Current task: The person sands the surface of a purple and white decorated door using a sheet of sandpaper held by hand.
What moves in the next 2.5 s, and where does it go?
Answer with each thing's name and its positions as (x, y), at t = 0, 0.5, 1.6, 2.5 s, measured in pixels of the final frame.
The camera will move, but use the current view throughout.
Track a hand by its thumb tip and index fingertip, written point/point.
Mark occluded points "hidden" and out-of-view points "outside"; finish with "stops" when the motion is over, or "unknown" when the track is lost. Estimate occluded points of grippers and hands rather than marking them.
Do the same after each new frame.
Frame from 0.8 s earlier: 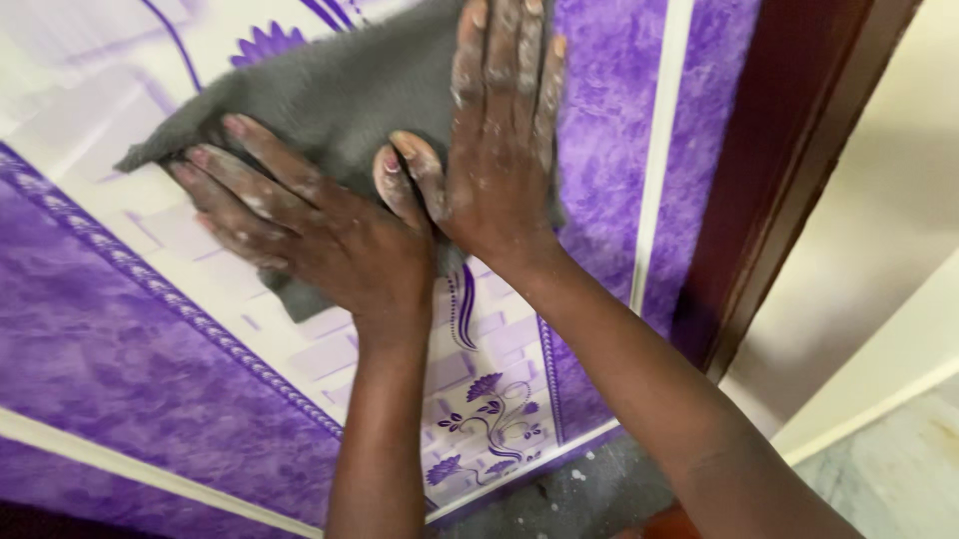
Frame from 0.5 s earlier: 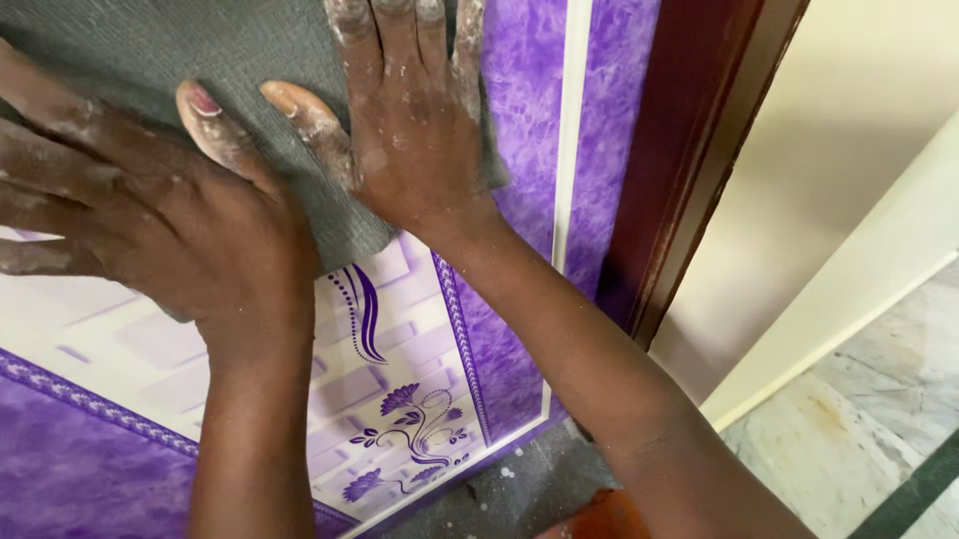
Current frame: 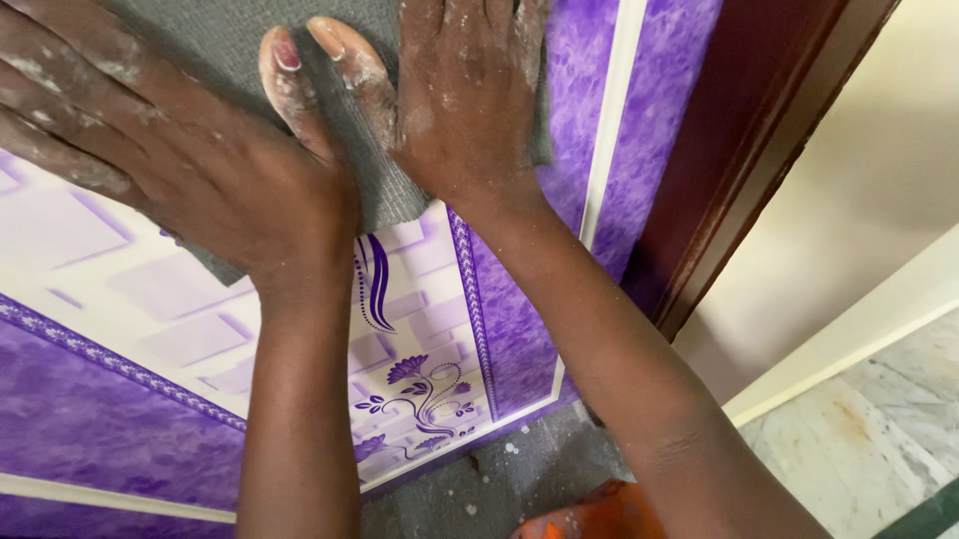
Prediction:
gray sandpaper sheet: (307, 52) (312, 108) outside outside
left hand: (279, 50)/(83, 41) (344, 135)/(151, 115) (33, 208)/outside outside
right hand: (337, 52)/outside (381, 117)/outside (19, 224)/(98, 31) outside

